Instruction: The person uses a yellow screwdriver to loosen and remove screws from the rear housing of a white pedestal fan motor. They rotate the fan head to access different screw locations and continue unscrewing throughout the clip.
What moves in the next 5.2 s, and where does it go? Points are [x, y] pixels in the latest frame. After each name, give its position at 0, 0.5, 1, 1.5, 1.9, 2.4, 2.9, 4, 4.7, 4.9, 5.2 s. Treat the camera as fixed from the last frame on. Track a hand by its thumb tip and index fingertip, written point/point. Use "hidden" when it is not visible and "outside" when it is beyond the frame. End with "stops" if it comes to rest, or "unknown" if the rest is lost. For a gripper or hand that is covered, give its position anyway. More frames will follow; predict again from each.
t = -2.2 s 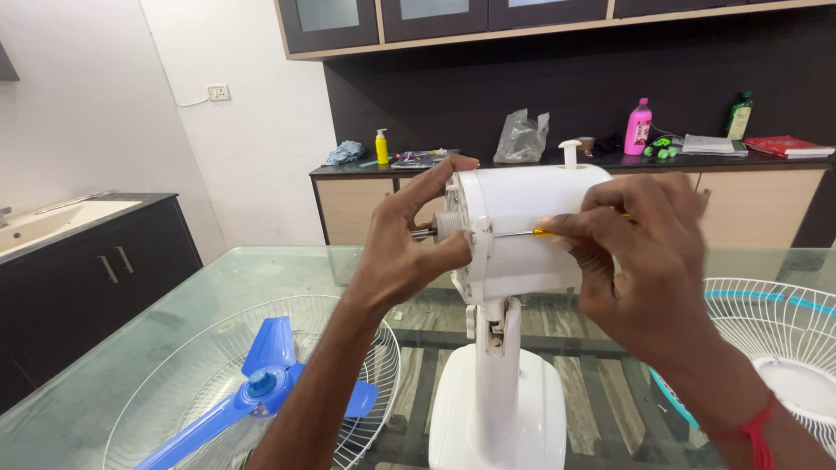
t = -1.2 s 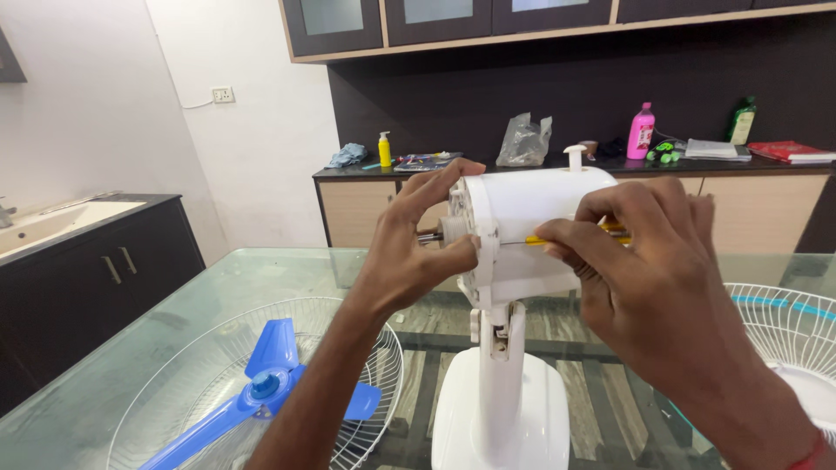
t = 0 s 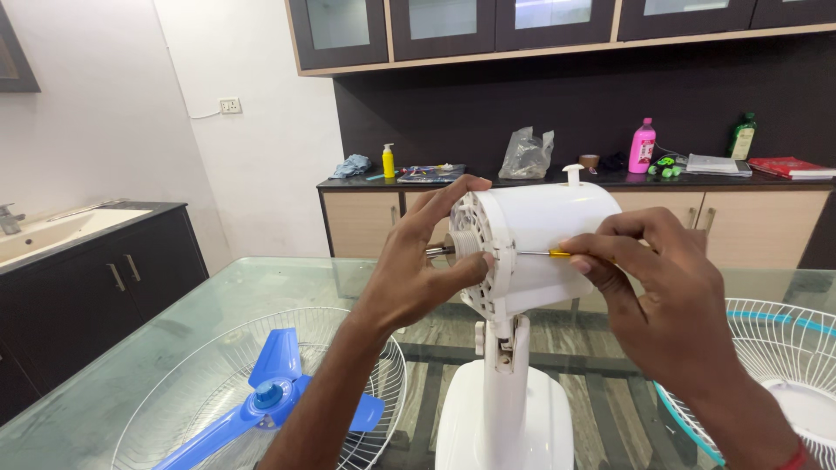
yellow screwdriver: [564, 252] [613, 237] [601, 234] [598, 163] [574, 137] [564, 145] [555, 160] [550, 155] [568, 154] stops
white pedestal fan motor head: [533, 249] [519, 248] [504, 249] [497, 247] [505, 248] stops
left hand: [483, 270]/[482, 187] [500, 258]/[458, 179] [469, 205]/[465, 186] [479, 208]/[473, 196] [484, 194]/[479, 198] [471, 192]/[478, 196] [478, 188]/[482, 195] [478, 188]/[480, 192] [478, 198]/[483, 186] stops
right hand: [579, 262]/[572, 243] [624, 249]/[631, 234] [630, 242]/[645, 213] [616, 153]/[663, 101] [589, 122]/[627, 77] [570, 131]/[609, 82] [532, 161]/[578, 129] [546, 149]/[580, 118] [586, 141]/[606, 109] [587, 142]/[604, 112] [588, 148]/[610, 117]

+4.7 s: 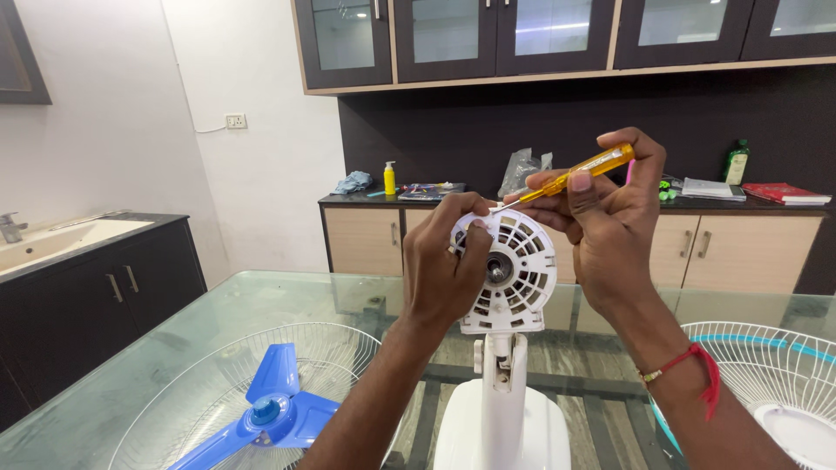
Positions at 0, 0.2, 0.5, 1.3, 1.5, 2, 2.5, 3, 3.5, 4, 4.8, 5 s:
yellow screwdriver: [564, 181] [564, 182] [568, 186] [575, 192] [549, 175] [516, 185] [506, 190] [499, 198] [502, 184] [518, 159] [511, 190] [505, 192]
left hand: [477, 221]/[482, 209] [477, 220]/[484, 211] [480, 220]/[484, 211] [471, 221]/[474, 212] [466, 222]/[470, 217] [468, 224]/[473, 219] [467, 225]/[472, 221] [471, 227]/[476, 222] [471, 226]/[477, 220] [475, 228]/[471, 210] [477, 229]/[468, 224] [480, 229]/[471, 223]
right hand: [582, 170]/[601, 139] [583, 171]/[599, 142] [583, 177]/[605, 148] [603, 175]/[612, 158] [570, 155]/[578, 134] [523, 157]/[525, 154] [509, 170]/[502, 176] [492, 181]/[494, 198] [495, 164]/[500, 155] [516, 132]/[535, 105] [514, 167]/[513, 168] [503, 173]/[504, 174]

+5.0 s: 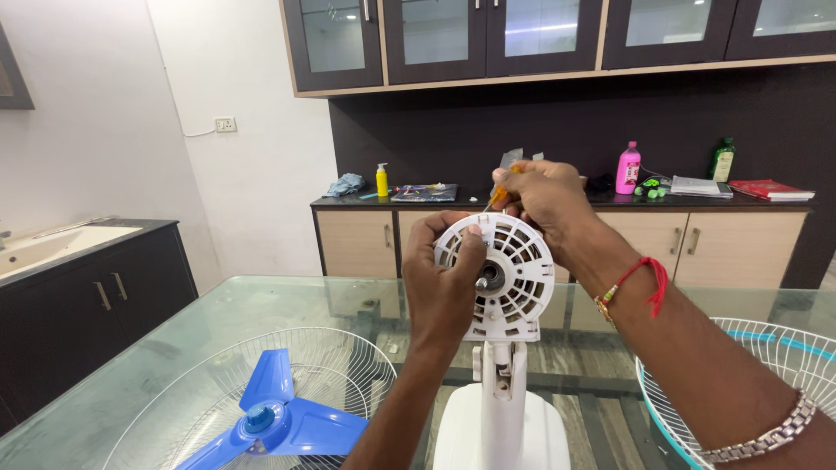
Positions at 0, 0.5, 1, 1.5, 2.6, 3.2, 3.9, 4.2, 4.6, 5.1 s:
yellow screwdriver: [500, 191] [507, 169] [596, 171] [619, 242] [597, 341] [571, 346] [499, 373] [464, 357] [382, 315] [392, 312]
left hand: [476, 229]/[467, 224] [480, 230]/[469, 225] [482, 232]/[474, 220] [455, 278]/[442, 257] [471, 330]/[442, 280] [475, 337]/[440, 281] [491, 388]/[502, 342] [457, 360]/[457, 331] [404, 312]/[391, 296] [403, 315]/[384, 307]
right hand: [498, 172]/[499, 173] [508, 148]/[517, 125] [608, 153]/[657, 126] [631, 237]/[711, 219] [594, 333]/[671, 323] [558, 347]/[603, 340] [483, 394]/[493, 352] [451, 415]/[468, 344] [486, 351]/[506, 305] [501, 348]/[533, 304]

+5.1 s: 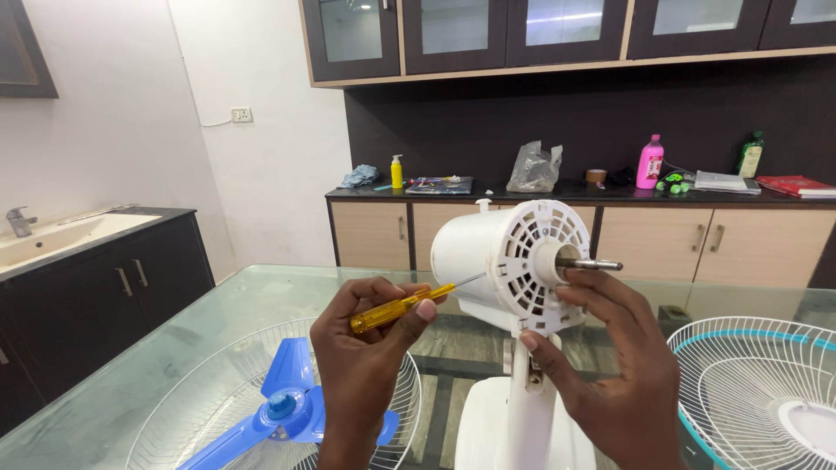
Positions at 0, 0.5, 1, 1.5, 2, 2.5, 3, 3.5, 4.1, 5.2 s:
yellow screwdriver: [415, 302] [432, 320] [557, 326] [546, 336] [556, 331] [540, 293] [533, 337] [514, 341] [524, 302] [501, 342]
white pedestal fan motor head: [512, 264] [507, 263] [507, 263] [504, 261] [511, 263] [511, 263] [511, 262] [510, 263] [518, 262] [531, 257]
left hand: [427, 305]/[407, 296] [452, 317]/[429, 310] [537, 359]/[521, 343] [488, 317]/[471, 271] [497, 309]/[470, 266] [498, 304]/[484, 281] [497, 303]/[486, 286] [492, 324]/[480, 284] [484, 305]/[481, 270] [485, 308]/[498, 297]
right hand: [525, 341]/[559, 297] [547, 342]/[557, 319] [561, 326]/[563, 295] [530, 342]/[543, 313] [534, 332]/[539, 308] [527, 297]/[534, 283] [515, 334]/[527, 331] [505, 345]/[511, 322] [523, 299]/[521, 310] [485, 315]/[500, 317]

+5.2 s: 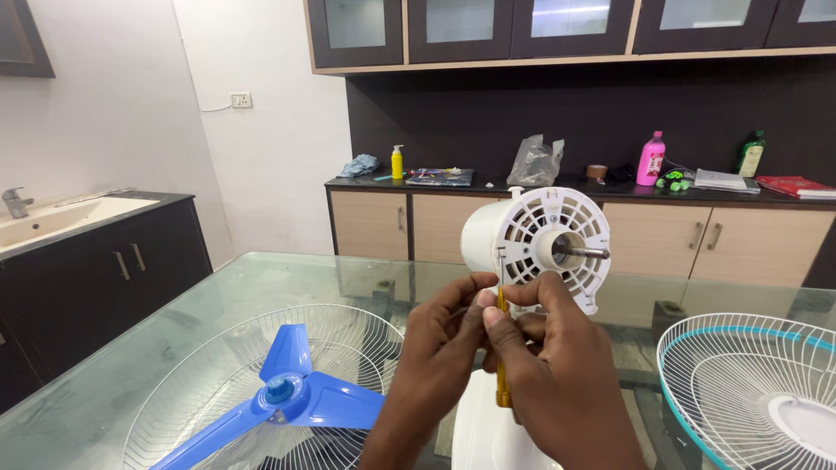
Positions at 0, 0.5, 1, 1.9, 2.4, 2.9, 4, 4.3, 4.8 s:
yellow screwdriver: [503, 333] [489, 333] [483, 332] [489, 334] [493, 335] [493, 333] [436, 296] [438, 289] [447, 269]
white pedestal fan motor head: [536, 248] [527, 250] [527, 250] [528, 252] [528, 252] [525, 251] [504, 255] stops
left hand: [488, 298]/[500, 288] [498, 408]/[503, 382] [494, 388]/[500, 357] [500, 392]/[501, 358] [504, 389]/[507, 350] [504, 390]/[501, 345] [412, 316]/[424, 286] [416, 304]/[427, 278] [418, 278]/[432, 250]
right hand: [488, 305]/[502, 307] [469, 322]/[493, 317] [519, 303]/[542, 246] [492, 270]/[535, 197] [488, 271]/[537, 194] [474, 259]/[544, 189] [534, 264]/[551, 194] [534, 262]/[550, 196] [547, 262]/[549, 199]

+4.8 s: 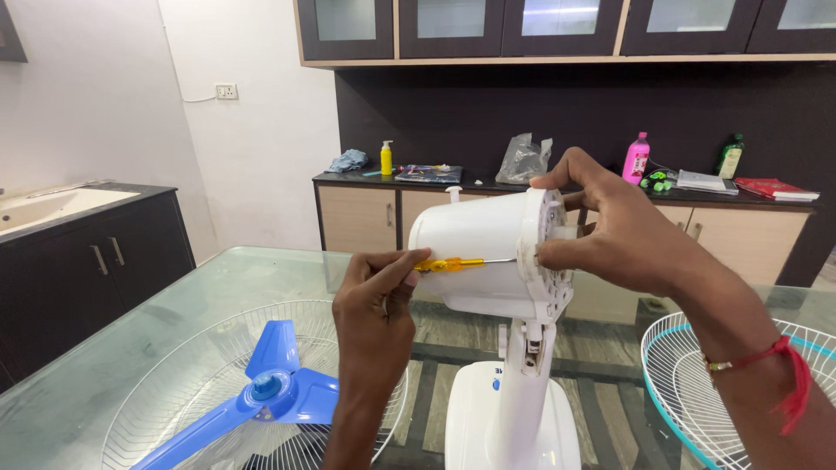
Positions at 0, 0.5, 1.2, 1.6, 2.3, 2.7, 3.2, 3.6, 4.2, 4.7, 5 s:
yellow screwdriver: [441, 265] [449, 268] [438, 276] [430, 270] [434, 292] [468, 306] [522, 324] [566, 332] [616, 376] [605, 373] [597, 374]
left hand: [412, 274]/[427, 246] [425, 276]/[432, 250] [414, 282]/[426, 259] [393, 289]/[416, 256] [399, 287]/[414, 267] [422, 307]/[438, 280] [479, 334]/[500, 312] [524, 358]/[509, 280] [515, 331]/[491, 297] stops
right hand: [542, 260]/[544, 197] [538, 263]/[546, 202] [526, 271]/[538, 206] [528, 278]/[533, 204] [535, 284]/[558, 200] [589, 319]/[621, 283] [549, 343]/[564, 324] [571, 349]/[592, 321] [593, 367]/[564, 390] [565, 355]/[662, 371] [568, 371]/[641, 383]

